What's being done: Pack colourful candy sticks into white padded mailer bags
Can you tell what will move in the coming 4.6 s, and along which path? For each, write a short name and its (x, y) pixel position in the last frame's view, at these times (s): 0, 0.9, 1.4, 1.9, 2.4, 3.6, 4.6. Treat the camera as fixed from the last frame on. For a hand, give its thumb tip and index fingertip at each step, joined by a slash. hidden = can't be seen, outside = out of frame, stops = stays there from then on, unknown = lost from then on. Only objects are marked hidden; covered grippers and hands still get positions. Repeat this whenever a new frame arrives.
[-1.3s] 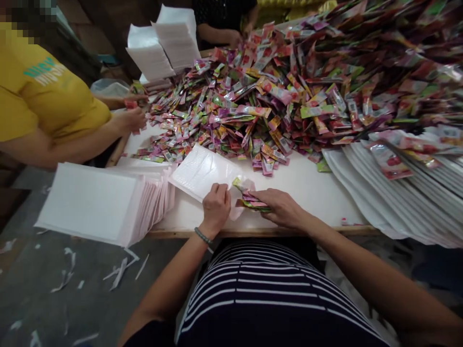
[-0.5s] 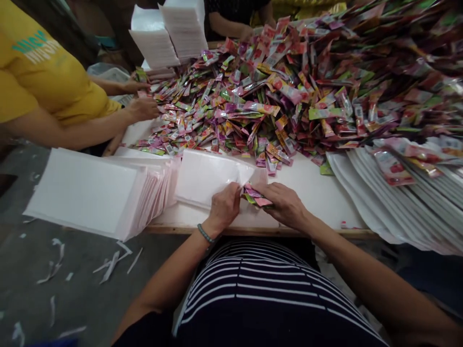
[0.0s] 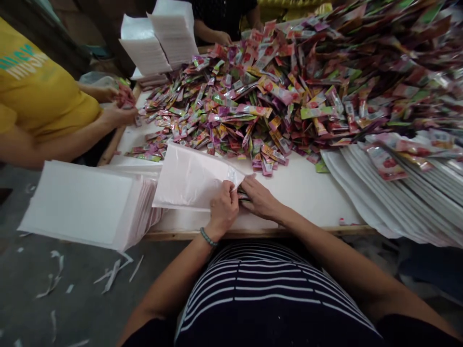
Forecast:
white padded mailer bag: (195, 179) (197, 184) (197, 169) (180, 168) (176, 193) (202, 198) (212, 197)
bunch of colourful candy sticks: (243, 195) (239, 190) (211, 169) (178, 151) hidden hidden hidden
left hand: (233, 191)/(236, 191) (234, 184)/(230, 184) (201, 159)/(195, 159) (167, 156)/(163, 155) (173, 155)/(170, 158) (232, 210)/(232, 207) (257, 171)/(262, 171)
right hand: (240, 199)/(237, 192) (235, 200)/(231, 190) (228, 186)/(205, 159) (199, 156)/(185, 161) (195, 157)/(185, 155) (273, 173)/(266, 168) (312, 179)/(304, 174)

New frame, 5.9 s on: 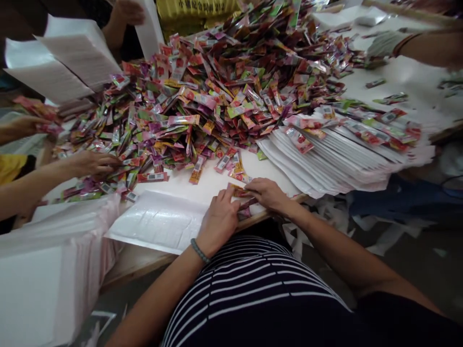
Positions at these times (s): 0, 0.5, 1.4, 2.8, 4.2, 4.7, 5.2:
bunch of colourful candy sticks: (242, 200) (246, 199) (247, 201) (243, 201) (239, 199) (232, 204) (232, 203)
left hand: (232, 209)/(236, 208) (236, 214)/(239, 194) (239, 212)/(241, 199) (238, 211)/(241, 204) (239, 205)/(224, 180) (219, 220)/(222, 207) (188, 231)/(195, 226)
right hand: (248, 193)/(244, 194) (247, 190)/(242, 188) (241, 177)/(236, 178) (231, 187)/(225, 185) (227, 188)/(221, 183) (244, 208)/(231, 190) (237, 212)/(227, 194)

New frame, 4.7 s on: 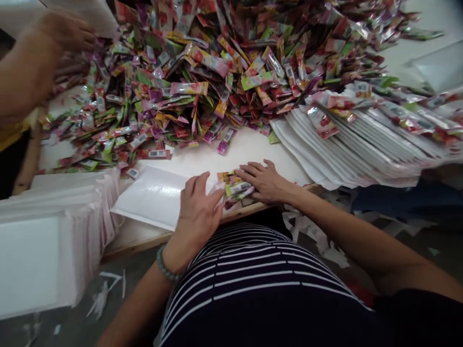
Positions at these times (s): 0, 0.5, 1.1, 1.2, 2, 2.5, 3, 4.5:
white padded mailer bag: (163, 198) (168, 197) (168, 190) (166, 188) (164, 189) (168, 187) (174, 186) (191, 125)
bunch of colourful candy sticks: (236, 188) (235, 187) (229, 188) (218, 189) (214, 186) (220, 188) (223, 187) (154, 126)
left hand: (222, 203)/(226, 190) (188, 212)/(196, 207) (197, 209)/(197, 181) (200, 208)/(198, 177) (198, 202)/(193, 169) (205, 205)/(205, 177) (207, 207)/(207, 180) (151, 157)/(131, 136)
right hand: (248, 193)/(235, 173) (240, 196)/(231, 177) (236, 196)/(227, 185) (229, 198)/(217, 190) (245, 183)/(238, 174) (237, 194)/(227, 184) (254, 195)/(238, 189) (184, 185)/(190, 40)

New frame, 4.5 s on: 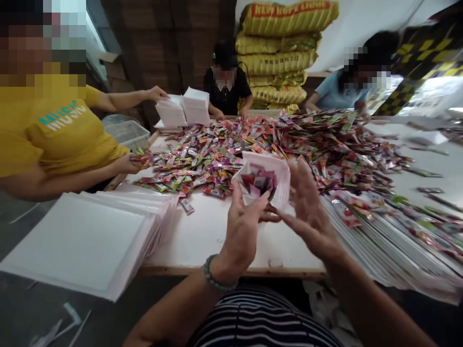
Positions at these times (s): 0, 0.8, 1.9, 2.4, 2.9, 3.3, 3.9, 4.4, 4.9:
white padded mailer bag: (262, 183) (281, 174) (295, 206) (300, 230) (294, 258) (289, 254) (282, 253) (273, 253) (274, 255)
bunch of colourful candy sticks: (259, 181) (278, 180) (289, 208) hidden hidden hidden hidden hidden hidden
left hand: (265, 195)/(233, 180) (255, 213)/(251, 199) (286, 230)/(279, 197) (283, 200)/(278, 202) unknown
right hand: (281, 213)/(302, 165) (281, 203)/(278, 196) (298, 212)/(295, 208) (320, 206)/(316, 218) (284, 208)/(279, 202) (375, 213)/(373, 214) (283, 220)/(282, 214) (291, 228)/(283, 224) (301, 248)/(286, 240)

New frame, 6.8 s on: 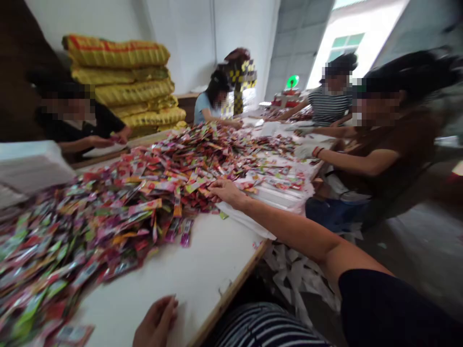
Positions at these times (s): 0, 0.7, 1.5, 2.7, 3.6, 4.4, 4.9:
bunch of colourful candy sticks: hidden hidden (188, 309) (202, 313) (208, 295) (209, 296) (203, 308)
green and pink candy stick: hidden hidden hidden hidden (197, 263) (190, 253) (195, 241)
left hand: (176, 293)/(175, 296) (170, 282)/(159, 271) (156, 310)/(159, 306) (179, 278)/(179, 266) (203, 306)/(203, 290) (205, 302)/(202, 284) (198, 327)/(192, 301)
right hand: (211, 187)/(212, 191) (192, 266)/(195, 266) unknown

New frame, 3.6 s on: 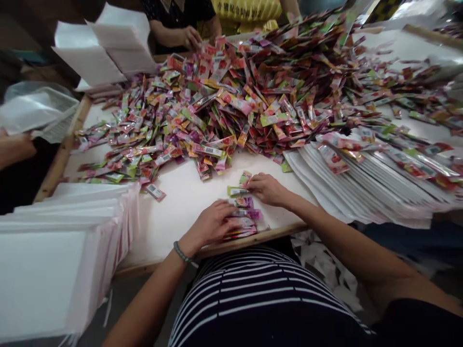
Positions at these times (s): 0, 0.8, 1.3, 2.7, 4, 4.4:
bunch of colourful candy sticks: (241, 218) (240, 219) (232, 223) (240, 208) hidden (198, 178)
white padded mailer bag: (38, 281) (38, 281) (38, 281) (162, 204) (183, 201) (184, 203)
green and pink candy stick: (239, 191) (234, 179) (245, 172) (245, 172) (245, 172) hidden
left hand: (236, 223)/(239, 213) (237, 222)/(237, 208) (226, 233)/(226, 214) (201, 219)/(207, 213) (224, 201)/(225, 203) (177, 174)/(171, 175)
right hand: (251, 190)/(243, 190) (243, 176)/(241, 179) (232, 236)/(222, 207) (251, 214)/(236, 201) (223, 210)/(224, 212) (212, 215)/(199, 195)

